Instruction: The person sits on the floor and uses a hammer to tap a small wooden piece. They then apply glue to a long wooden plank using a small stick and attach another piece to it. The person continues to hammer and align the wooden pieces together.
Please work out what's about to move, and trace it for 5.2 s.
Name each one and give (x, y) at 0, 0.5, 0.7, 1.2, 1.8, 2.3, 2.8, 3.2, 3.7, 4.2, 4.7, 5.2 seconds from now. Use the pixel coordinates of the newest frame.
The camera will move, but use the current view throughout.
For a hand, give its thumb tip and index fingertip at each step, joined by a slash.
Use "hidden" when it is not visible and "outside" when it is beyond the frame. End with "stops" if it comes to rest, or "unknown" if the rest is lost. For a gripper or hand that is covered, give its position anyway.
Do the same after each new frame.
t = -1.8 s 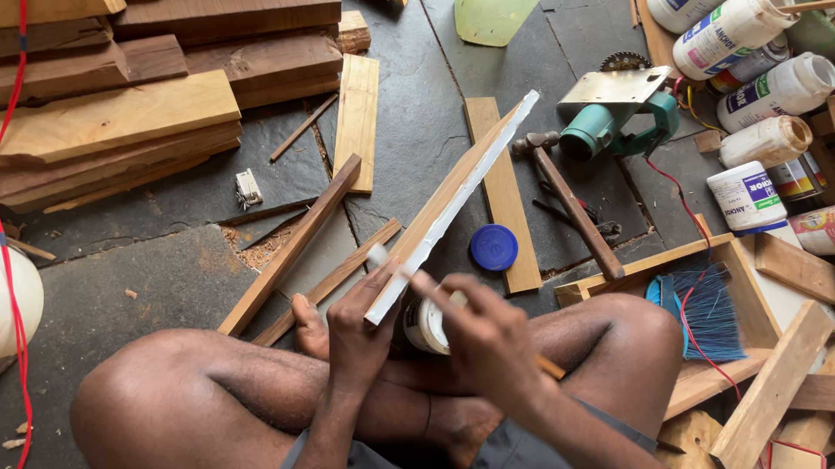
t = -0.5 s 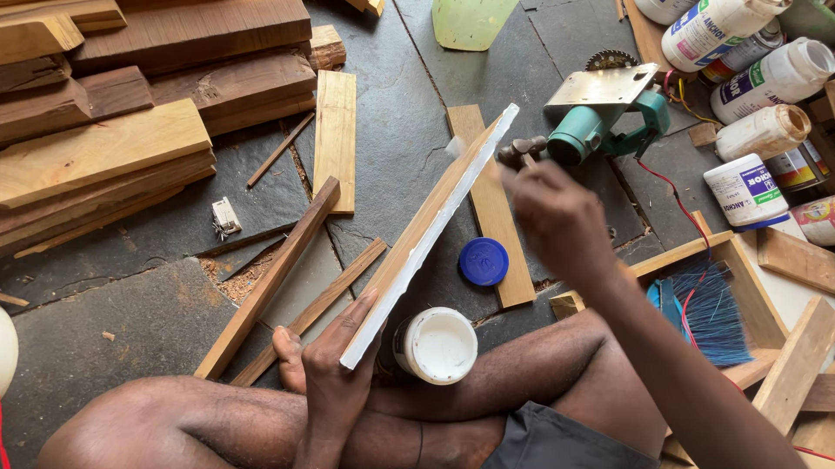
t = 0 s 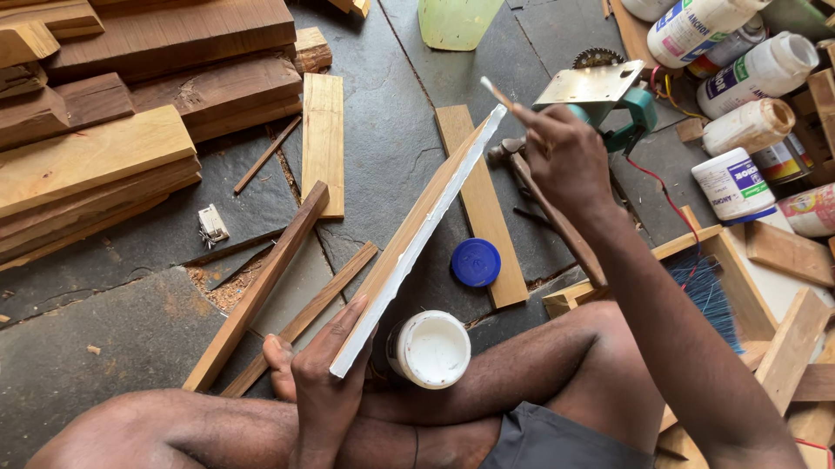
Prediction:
wide wooden board with glued edge: (415, 241) (413, 231) (408, 238) (408, 235) (415, 211) (440, 193) (446, 182) (436, 163) (419, 167) (380, 192) (376, 200) (389, 203)
thin glue applicator stick: (532, 122) (448, 303) (520, 172) (524, 142) (476, 173) (476, 150) (474, 144) (443, 185) (398, 242) (481, 317) (520, 293) (518, 318)
left hand: (368, 328)/(360, 294) (367, 326)/(360, 297) (363, 326)/(355, 295) (365, 329)/(355, 296) (376, 296)/(366, 263) (407, 287)/(401, 243) (426, 288)/(415, 226) (428, 277)/(408, 194) (416, 271)/(380, 179) (337, 275)/(320, 190) (323, 292)/(328, 241) (332, 310)/(332, 246)
right hand: (531, 136)/(520, 114) (452, 308)/(422, 288) (516, 171)/(497, 153) (519, 143)/(505, 130) (494, 153)/(500, 143) (479, 130)/(482, 118) (465, 175)/(468, 158) (441, 217)/(444, 194) (411, 258)/(406, 238) (478, 334)/(463, 329) (523, 323)/(496, 312) (523, 323)/(504, 312)

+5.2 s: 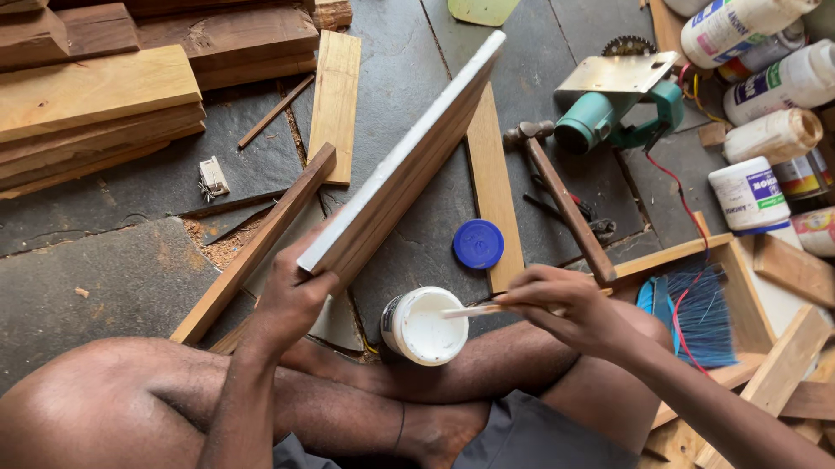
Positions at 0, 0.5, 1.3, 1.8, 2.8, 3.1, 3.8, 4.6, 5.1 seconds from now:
wide wooden board with glued edge: (398, 176) (395, 172) (396, 171) (392, 172) (418, 170) (431, 200) (428, 209) stops
thin glue applicator stick: (515, 306) (521, 308) (537, 284) (558, 278) (602, 206) (694, 78) (637, 106) (632, 137) (573, 215)
left hand: (330, 279)/(336, 214) (327, 275)/(329, 218) (327, 277)/(329, 219) (325, 278)/(327, 220) (378, 270)/(372, 232) (388, 286)/(391, 240) (398, 284)/(401, 243) (394, 276)/(393, 240) (397, 272)/(393, 241)
right hand: (520, 312)/(502, 299) (505, 315)/(495, 310) (512, 307)/(496, 296) (531, 289)/(521, 280) (598, 210)/(586, 188) (638, 76)/(622, 68) (590, 117)/(575, 113) (569, 143)/(555, 150) (512, 239)/(482, 232)

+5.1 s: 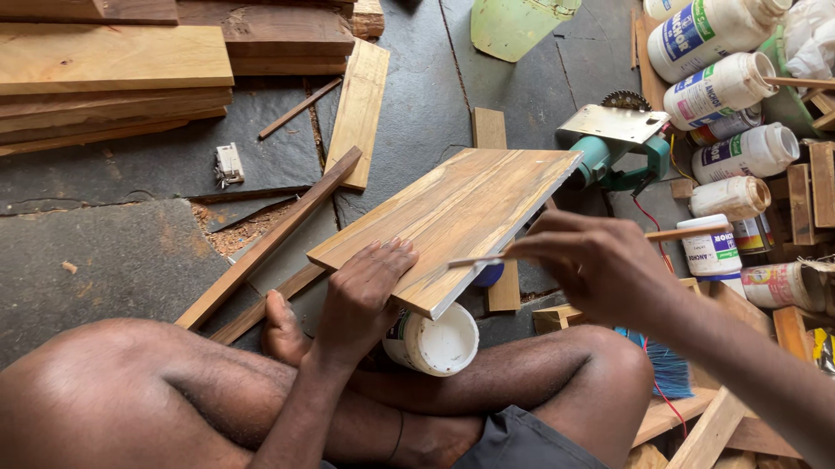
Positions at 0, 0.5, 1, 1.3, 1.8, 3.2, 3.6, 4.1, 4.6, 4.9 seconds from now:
wide wooden board with glued edge: (446, 219) (447, 206) (445, 179) (446, 172) (442, 178) (439, 167) (440, 173) (436, 172) (440, 165) (468, 176)
thin glue applicator stick: (590, 245) (538, 332) (507, 309) (543, 308) (635, 289) (631, 326) stops
blue jar lid: (488, 272) (488, 272) (488, 272) (488, 272) (488, 272) (481, 301) (423, 352) (467, 321) (566, 292) (610, 278)
white glue jar: (434, 339) (434, 339) (434, 339) (434, 339) (434, 339) (434, 339) (434, 339) (438, 327) (644, 240) (632, 265)
left hand: (411, 281)/(414, 250) (390, 273)/(395, 243) (367, 255)/(362, 226) (370, 248)/(361, 227) (372, 249)/(359, 228) (365, 240)/(350, 223) (367, 243)/(353, 225) (364, 235)/(350, 221) (356, 244)/(345, 229) (368, 252)/(361, 232)
right hand: (536, 261)/(508, 252) (523, 360)/(485, 347) (506, 330)/(472, 324) (540, 328)/(510, 320) (653, 307)/(649, 289) (475, 335)/(475, 272) (405, 375)/(391, 329) (452, 363)/(443, 296) (580, 246)/(608, 218) (549, 239)/(575, 214)

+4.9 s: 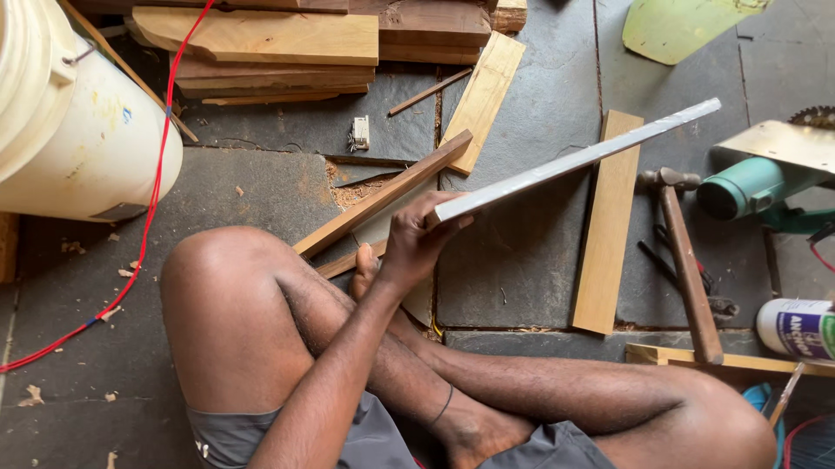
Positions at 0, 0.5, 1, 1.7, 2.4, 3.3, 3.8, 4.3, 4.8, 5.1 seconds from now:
wide wooden board with glued edge: (578, 159) (522, 207) (519, 209) (516, 205) (520, 213) outside outside (505, 16) stops
blue jar lid: (758, 308) outside stops
two-tone brown wooden plank: (382, 194) (382, 194) (382, 194) (361, 181) (371, 183) (373, 98) (373, 98) (373, 98) (366, 164) (422, 185)
wooden-handled hammer: (686, 267) (686, 267) (686, 267) (686, 267) (686, 267) (686, 267) (686, 267) (686, 267) (686, 267) (686, 239)
left hand: (467, 217)/(465, 199) (401, 261)/(419, 230) (293, 251)/(287, 192) (319, 204)/(325, 199) (349, 214)/(354, 173) (500, 24)/(469, 25) (477, 30)/(459, 32) (388, 199)/(358, 142) (365, 202)/(382, 175) (413, 243)/(436, 191)
right hand: (688, 260)/(732, 236) (656, 229)/(757, 173) (587, 199)/(620, 161) (584, 194)/(622, 150) (592, 196)/(621, 165) (565, 111)/(620, 37) (589, 218)/(638, 183) (581, 226)/(639, 199) (646, 213)/(703, 193) (658, 237)/(685, 219)

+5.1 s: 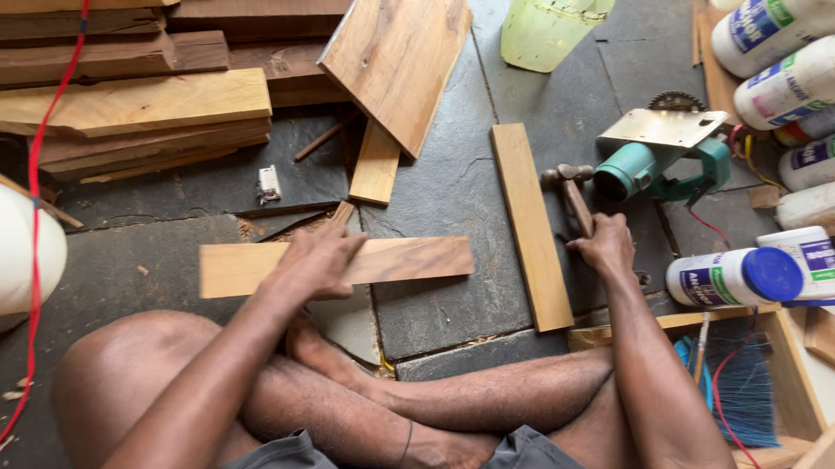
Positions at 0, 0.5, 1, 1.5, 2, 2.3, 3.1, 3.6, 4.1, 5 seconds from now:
two-tone brown wooden plank: (337, 264) (317, 268) (329, 253) (358, 257) (368, 250) (366, 253) (358, 245) stops
light wooden strip: (531, 227) (531, 227) (531, 227) (442, 246) (440, 248) (416, 233) stops
wooden-handled hammer: (594, 241) (575, 253) (591, 246) (591, 246) (591, 246) (591, 246) (489, 311) (496, 316) (493, 296) (489, 298)
left hand: (347, 297)/(361, 238) (341, 292)/(356, 232) (349, 286)/(360, 217) (373, 290)/(386, 225) (378, 289)/(394, 225) (377, 288)/(394, 231) (377, 288)/(392, 221) (383, 285)/(395, 224) stops
right hand: (572, 239)/(590, 218) (568, 220)/(564, 220) (542, 221)/(547, 196) (444, 265)/(459, 268) (447, 270)/(456, 281) (557, 236)/(593, 212) (478, 320)/(491, 284) (486, 314)/(502, 283) (482, 301)/(499, 263) (475, 295)/(490, 256)

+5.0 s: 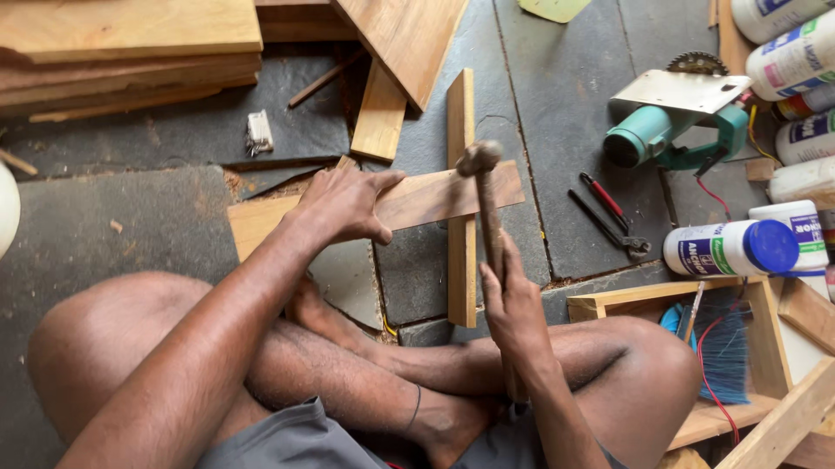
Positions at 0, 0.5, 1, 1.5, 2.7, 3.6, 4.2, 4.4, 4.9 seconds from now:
two-tone brown wooden plank: (377, 208) (380, 207) (378, 208) (391, 214) stops
wooden-handled hammer: (498, 267) (502, 261) (503, 259) (509, 277) (530, 261) (514, 266) (521, 252) (511, 267) (509, 262)
left hand: (387, 245)/(397, 176) (392, 249)/(401, 176) (392, 253)/(402, 178) (401, 254)/(409, 175) (424, 244)/(385, 206) (421, 251)/(387, 204) (420, 248)/(383, 200) (420, 252)/(386, 201) (419, 249)/(384, 194)
right hand: (485, 263)/(504, 222) (490, 258)/(510, 216) (493, 265)/(516, 221) (497, 279)/(517, 245) (516, 268)/(557, 225) (499, 266)/(526, 216) (508, 264)/(544, 218) (495, 263)/(523, 210) (498, 262)/(528, 209)

